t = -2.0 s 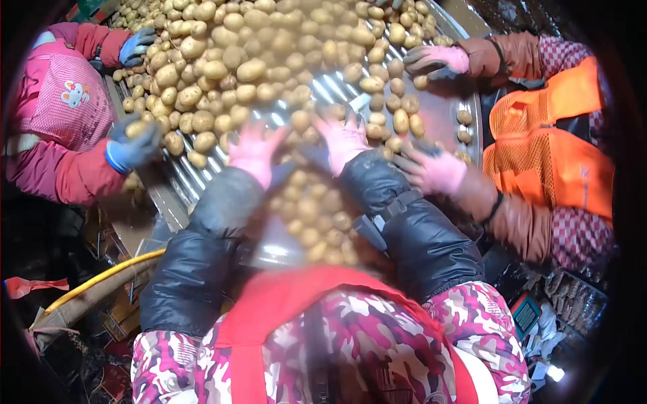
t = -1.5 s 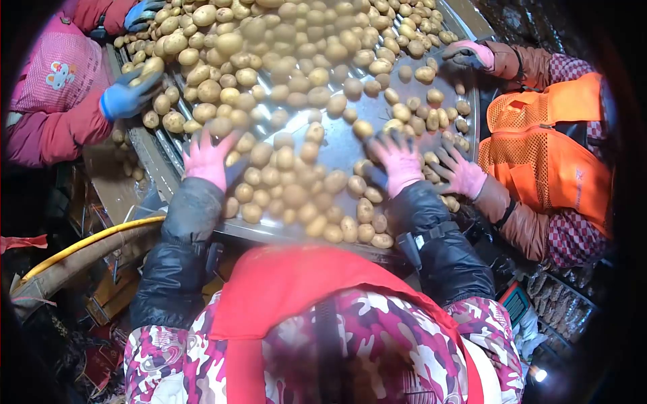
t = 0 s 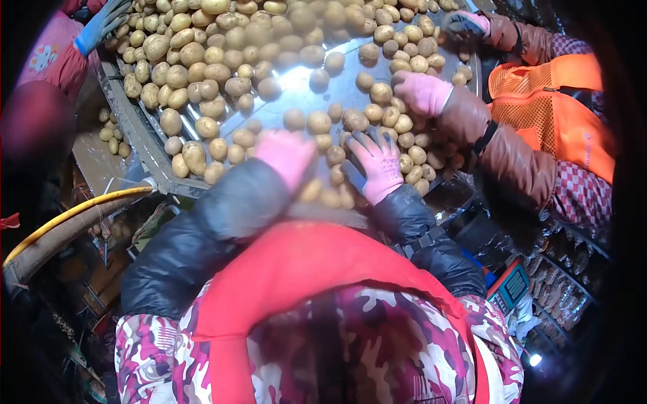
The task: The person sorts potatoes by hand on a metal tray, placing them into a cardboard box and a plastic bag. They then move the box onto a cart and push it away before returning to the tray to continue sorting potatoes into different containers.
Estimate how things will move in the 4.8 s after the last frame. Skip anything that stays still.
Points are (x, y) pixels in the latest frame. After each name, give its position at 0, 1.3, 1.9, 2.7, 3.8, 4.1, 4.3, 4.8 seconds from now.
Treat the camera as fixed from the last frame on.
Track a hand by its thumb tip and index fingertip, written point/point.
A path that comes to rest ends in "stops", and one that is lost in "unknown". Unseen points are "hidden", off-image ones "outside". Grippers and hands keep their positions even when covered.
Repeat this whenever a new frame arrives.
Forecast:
left hand: (308, 169)/(305, 149) (70, 220)/(74, 210) (222, 215)/(226, 202) (259, 122)/(255, 116) (246, 86)/(239, 83) (255, 80)/(244, 80) (270, 119)/(275, 126) (270, 205)/(284, 169)
right hand: (347, 168)/(348, 141) (342, 105)/(341, 84) (315, 171)/(310, 145) (261, 82)/(262, 59) (333, 110)/(349, 108) (334, 125)/(346, 127) (338, 133)/(344, 130) (357, 99)/(372, 79)

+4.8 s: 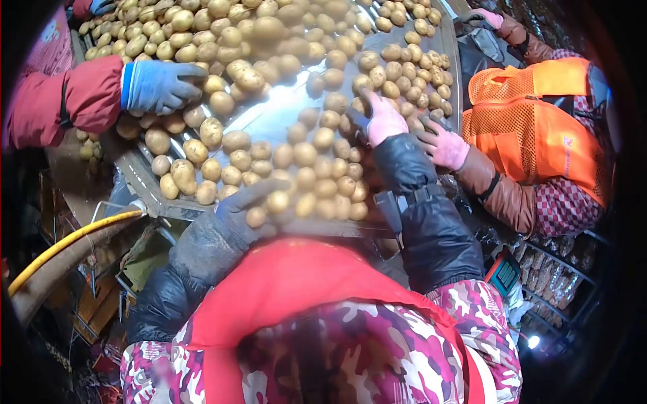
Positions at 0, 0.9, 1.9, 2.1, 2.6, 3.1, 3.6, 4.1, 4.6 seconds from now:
pair of small yellow potatoes: (266, 209) (185, 269) hidden hidden hidden hidden hidden hidden hidden
left hand: (274, 225)/(286, 187) (167, 261)/(178, 245) (267, 106)/(249, 70) (307, 151)/(304, 116) (244, 186)/(238, 151) (278, 202)/(278, 179) (289, 191)/(294, 168) (242, 187)/(246, 178) (273, 185)/(271, 170)
right hand: (350, 113)/(363, 92) (119, 145)/(126, 134) (351, 213)/(365, 181) (345, 216)/(360, 185) (266, 108)/(255, 80) (352, 96)/(374, 73) (311, 197)/(320, 163) (341, 129)/(352, 107) (323, 184)/(318, 155)

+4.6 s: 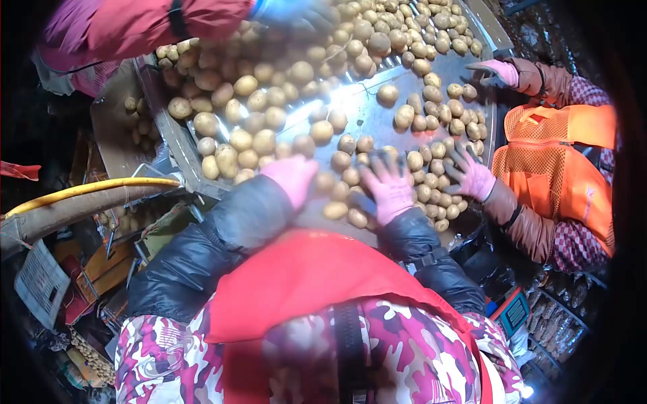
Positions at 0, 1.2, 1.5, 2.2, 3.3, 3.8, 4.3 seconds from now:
handful of small potatoes: hidden (266, 176) (273, 179) stops
left hand: (314, 185)/(314, 170) (279, 174)/(300, 160) (279, 177)/(300, 172) (272, 170)/(294, 162) (279, 177)/(299, 166) (270, 168)/(292, 153) (274, 164)/(299, 157)
right hand: (360, 192)/(361, 164) (282, 96)/(289, 69) (293, 117)/(297, 89) (347, 64)/(348, 41) (344, 82)/(349, 72) (346, 90)/(355, 84) (338, 109)/(343, 99)

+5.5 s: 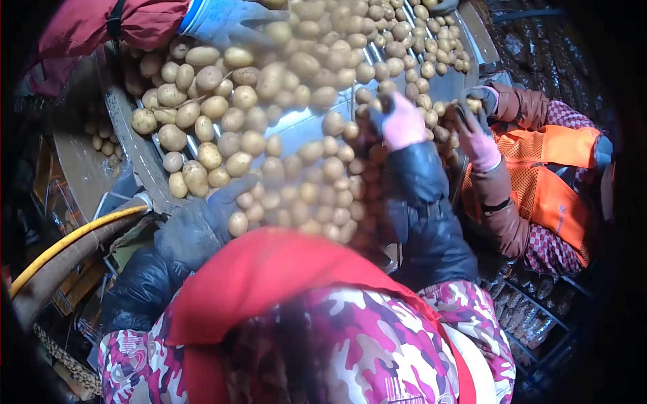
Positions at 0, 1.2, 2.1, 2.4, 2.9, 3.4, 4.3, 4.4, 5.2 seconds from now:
handful of small potatoes: (249, 211) (244, 203) (147, 272) hidden hidden hidden hidden hidden hidden
left hand: (244, 183)/(263, 188) (239, 172)/(264, 169) (127, 261)/(139, 251) (148, 245)/(142, 234) (268, 222)/(278, 199) (278, 114)/(275, 74) (296, 157)/(307, 133) (287, 143)/(292, 117) (296, 177)/(301, 151)
right hand: (367, 106)/(378, 101) (348, 108)/(359, 111) (391, 107)/(393, 116) (405, 127)/(406, 130) (388, 313)/(385, 310) (312, 206)/(315, 177) (354, 144)/(355, 124) (364, 158)/(364, 140) (315, 149)/(318, 142)

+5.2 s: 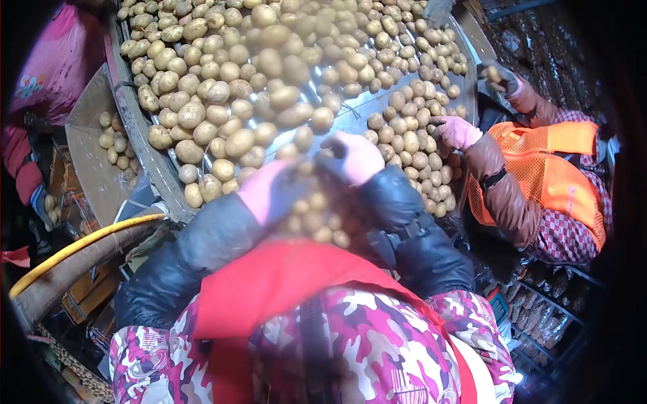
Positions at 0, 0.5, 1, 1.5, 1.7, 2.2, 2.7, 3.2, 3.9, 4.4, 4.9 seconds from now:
handful of small potatoes: hidden (287, 202) (288, 201) (287, 201) (288, 200) (284, 188) (281, 195) (274, 189) (267, 204) (261, 201) (265, 207)
left hand: (306, 184)/(310, 160) (285, 177)/(305, 185) (296, 191)/(309, 189) (289, 185)/(307, 189) (287, 176)/(309, 186) (282, 167)/(304, 172) (271, 174)/(300, 184) (264, 169)/(291, 164) (261, 171)/(294, 187) (264, 168)/(290, 176) (271, 173)/(297, 187)
right hand: (323, 158)/(326, 151) (326, 94)/(326, 92) (368, 86)/(377, 84) (387, 120)/(384, 109) (387, 125)/(387, 116) (364, 79)/(364, 65) (371, 82)/(375, 82) (366, 127)/(367, 120) (306, 191)/(290, 173) (324, 107)/(318, 91) (300, 99)/(295, 89)

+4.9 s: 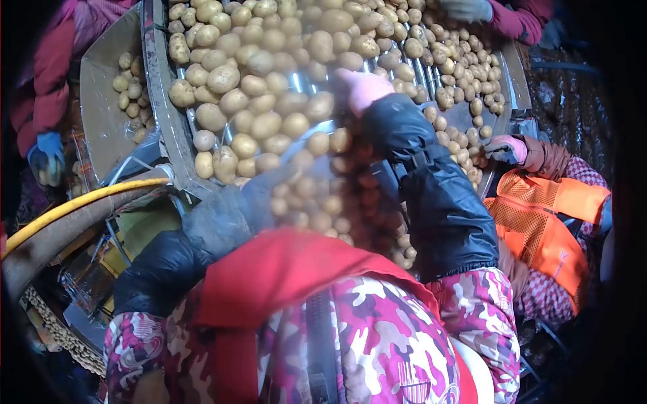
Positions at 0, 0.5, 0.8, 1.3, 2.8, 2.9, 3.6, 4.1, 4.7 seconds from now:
left hand: (302, 166)/(324, 187) (300, 184)/(327, 181) (295, 191)/(301, 209) (259, 203)/(286, 211) (136, 277)/(140, 252) (156, 293)/(148, 270) (156, 232)/(159, 229) (252, 233)/(254, 212) (368, 174)/(380, 163)
right hand: (344, 94)/(340, 82) (363, 137)/(367, 115) (361, 128)/(357, 114) (299, 223)/(292, 194) (182, 230)/(177, 211) (172, 241)/(168, 218) (284, 210)/(262, 184) (406, 164)/(428, 147) (352, 260)/(361, 239)

